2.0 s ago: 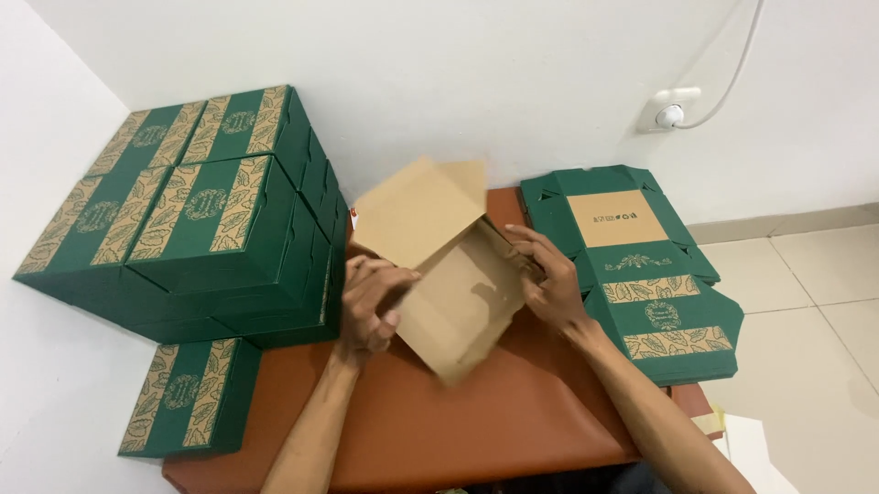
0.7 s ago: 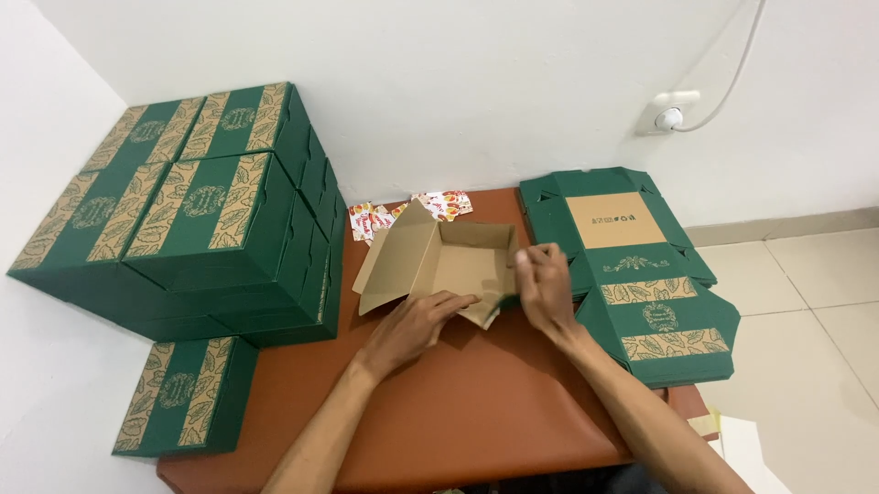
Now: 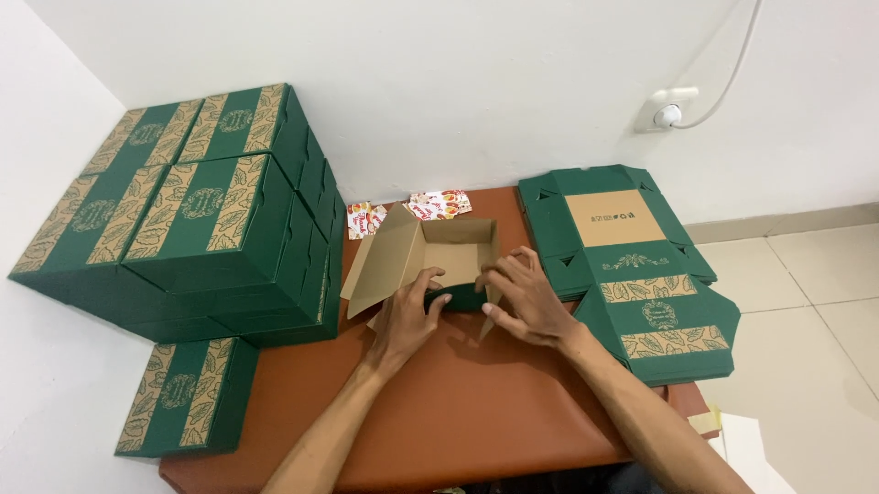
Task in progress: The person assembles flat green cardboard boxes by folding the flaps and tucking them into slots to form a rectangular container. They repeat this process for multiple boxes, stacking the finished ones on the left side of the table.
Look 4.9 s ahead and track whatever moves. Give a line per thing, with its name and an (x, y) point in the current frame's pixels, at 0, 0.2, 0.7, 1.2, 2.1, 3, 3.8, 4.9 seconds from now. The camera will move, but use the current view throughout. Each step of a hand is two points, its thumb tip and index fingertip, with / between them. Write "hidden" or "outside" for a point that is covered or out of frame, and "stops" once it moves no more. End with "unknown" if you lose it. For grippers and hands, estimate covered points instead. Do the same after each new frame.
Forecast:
green cardboard box with tan leaf bands: (439, 268) (439, 267) (440, 266) (439, 264) (437, 262) (436, 263) (439, 266) (457, 301)
left hand: (444, 295)/(442, 274) (444, 294)/(439, 273) (450, 303)/(448, 274) (423, 280)/(447, 273) (440, 303)/(444, 300) (435, 287)/(435, 287) (451, 308)/(453, 307) (430, 324)/(434, 325)
right hand: (480, 303)/(482, 290) (493, 321)/(489, 301) (482, 281)/(501, 286) (480, 288)/(483, 274) (476, 289)/(487, 285) (465, 300)/(471, 282) (453, 313)/(461, 290) (482, 282)/(495, 239)

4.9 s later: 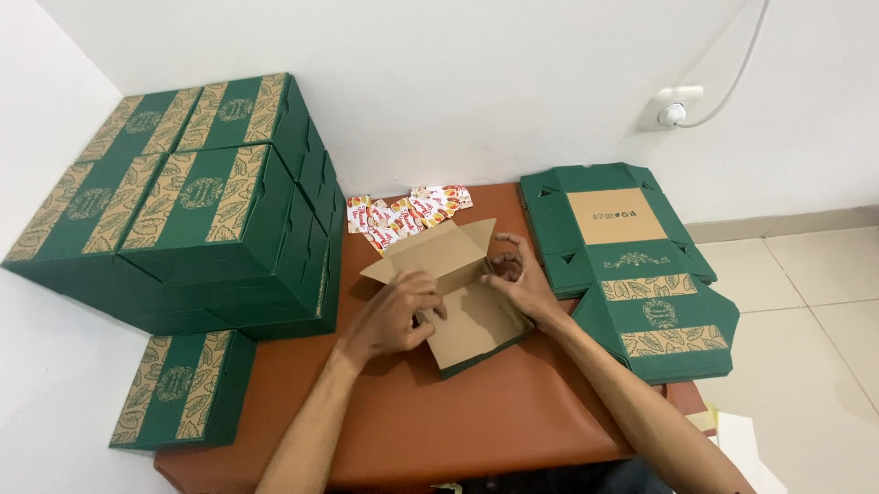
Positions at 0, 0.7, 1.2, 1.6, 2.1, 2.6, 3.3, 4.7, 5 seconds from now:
green cardboard box with tan leaf bands: (457, 298) (461, 302) (461, 283) (460, 280) (460, 276) (459, 270) (456, 266) (455, 259) (445, 282)
left hand: (430, 320)/(434, 322) (396, 268)/(381, 246) (401, 256)/(388, 231) (402, 257)/(403, 250) (408, 265)/(414, 243) (416, 269)/(419, 247) (428, 287)/(423, 244) (440, 298)/(439, 265) (449, 317)/(441, 257)
right hand: (483, 279)/(496, 236) (503, 288)/(484, 250) (496, 278)/(489, 235) (529, 237)/(560, 207) (504, 256)/(506, 224) (502, 258)/(498, 235) (498, 270)/(485, 241) (474, 285)/(462, 267) (474, 298)/(458, 283)

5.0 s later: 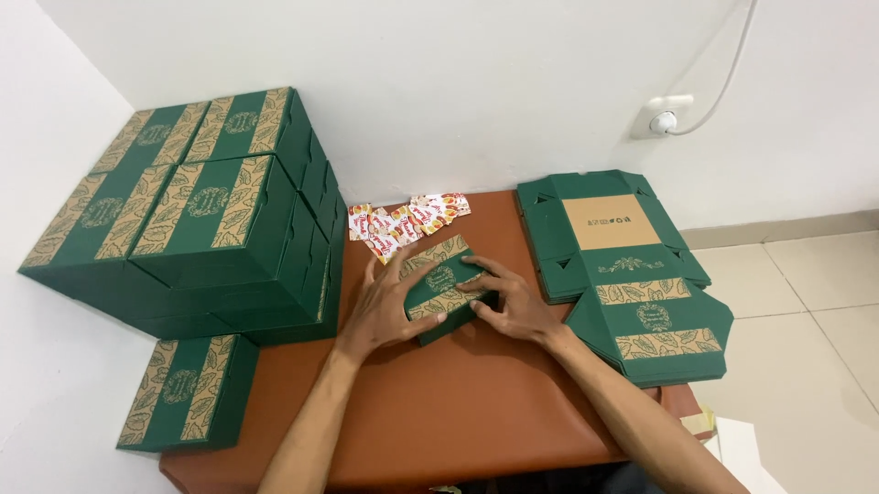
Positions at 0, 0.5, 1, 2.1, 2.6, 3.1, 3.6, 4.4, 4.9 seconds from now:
green cardboard box with tan leaf bands: (442, 287) (443, 291) (206, 398) (148, 387) stops
green and brown cardboard box blank: (628, 268) (628, 268) (628, 268) (631, 271) (633, 269) (628, 270) (627, 271) (590, 228) (464, 219)
left hand: (447, 320)/(439, 263) (453, 339)/(435, 268) (251, 441)/(166, 385) (421, 368)/(410, 326) (456, 290)/(453, 269) (454, 307)/(455, 285) (453, 305)/(455, 277) (454, 304)/(444, 264) (436, 280)/(431, 266)
right hand: (471, 302)/(456, 287) (469, 289)/(458, 284) (479, 275)/(471, 263) (536, 263)/(563, 255) (554, 253)/(562, 256) (535, 258)/(568, 252) (552, 251)/(560, 253) (578, 172)/(586, 207) (521, 183)/(525, 180)

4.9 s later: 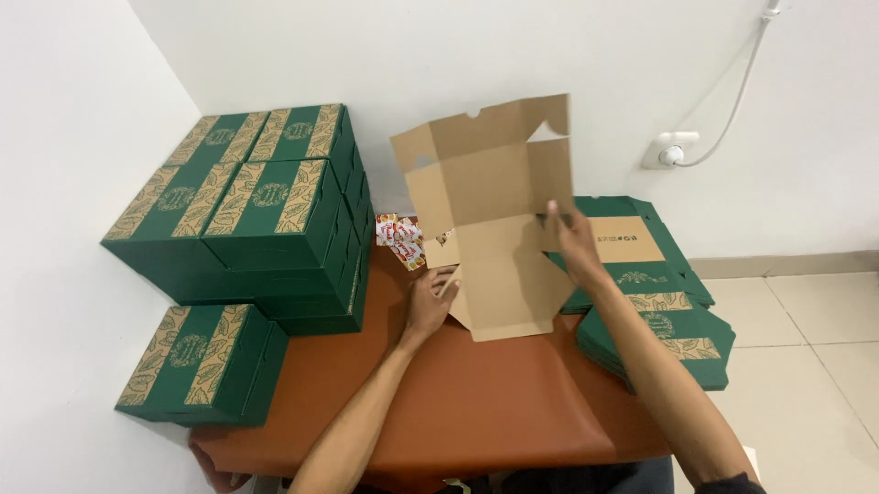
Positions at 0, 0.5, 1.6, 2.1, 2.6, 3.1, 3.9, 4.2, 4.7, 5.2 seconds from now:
green and brown cardboard box blank: (492, 222) (467, 247) (473, 244) (479, 247) (478, 244) (477, 246) (477, 246) (477, 256) (475, 261) (479, 263)
left hand: (457, 281)/(453, 269) (431, 278)/(426, 264) (455, 308)/(447, 260) (481, 351)/(478, 311) (485, 316)/(470, 309) (465, 287)/(433, 266) (450, 294)/(430, 252) (446, 280)/(447, 260) (470, 299)/(467, 283) (425, 286)/(425, 258)
right hand: (544, 193)/(545, 193) (515, 295)/(510, 258) (490, 302)/(481, 280) (536, 275)/(522, 271) (510, 313)/(507, 294) (489, 288)/(511, 272) (489, 288)/(485, 259) (485, 302)/(483, 286) (478, 306)/(477, 289) (513, 289)/(527, 268)

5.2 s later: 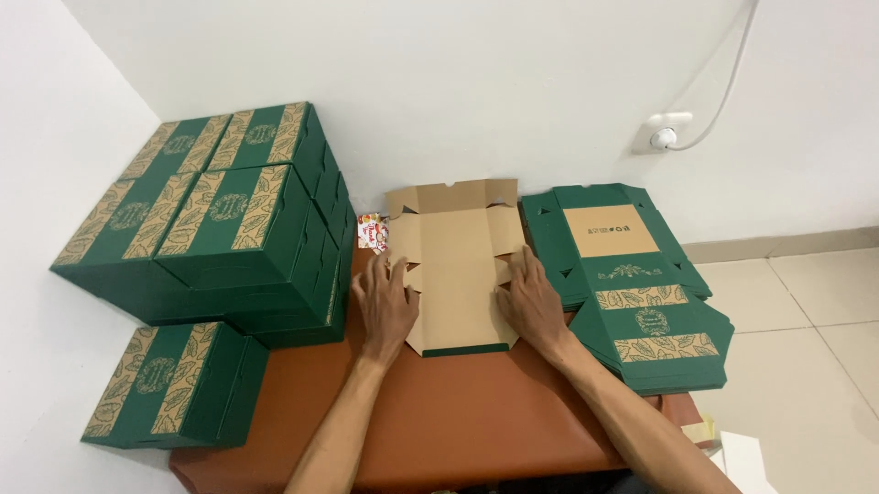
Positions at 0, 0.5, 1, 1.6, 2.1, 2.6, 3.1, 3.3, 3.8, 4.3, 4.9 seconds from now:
green and brown cardboard box blank: (457, 268) (459, 266) (452, 258) (457, 270) (458, 266) (449, 289) (451, 282) (456, 284) (456, 300) (450, 314) (461, 334)
left hand: (406, 292)/(404, 262) (446, 351)/(446, 343) (416, 280)/(386, 257) (428, 284)/(390, 242) (431, 294)/(401, 237) (426, 307)/(394, 264) (415, 285)/(413, 273) (408, 298)/(419, 287) (427, 307)/(436, 301) (446, 321)/(439, 284) (420, 319)/(412, 253)
right hand: (498, 291)/(513, 267) (490, 275)/(490, 278) (504, 272)/(508, 270) (508, 265)/(530, 240) (504, 263)/(506, 253) (487, 295)/(496, 281) (494, 284)/(512, 233) (529, 267)/(514, 265) (482, 309)/(472, 293) (477, 319)/(475, 291) (474, 317)/(466, 310)

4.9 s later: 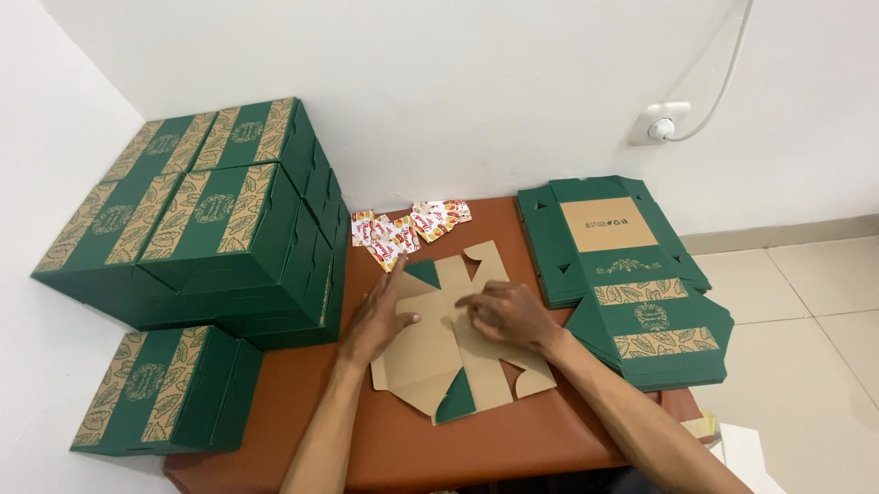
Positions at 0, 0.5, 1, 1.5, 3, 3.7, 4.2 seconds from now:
green and brown cardboard box blank: (457, 333) (469, 376) (469, 387) (466, 384) (457, 291) stops
left hand: (416, 319)/(406, 252) (427, 335)/(450, 275) (432, 320)/(462, 285) (436, 312)/(465, 287) (468, 330)/(449, 277) (405, 278)/(396, 271) (440, 312)/(445, 292)
right hand: (471, 316)/(463, 309) (455, 312)/(464, 279) (453, 321)/(458, 300) (464, 318)/(464, 304) (501, 273)/(532, 225) (479, 297)/(469, 288) (484, 301)/(472, 294)

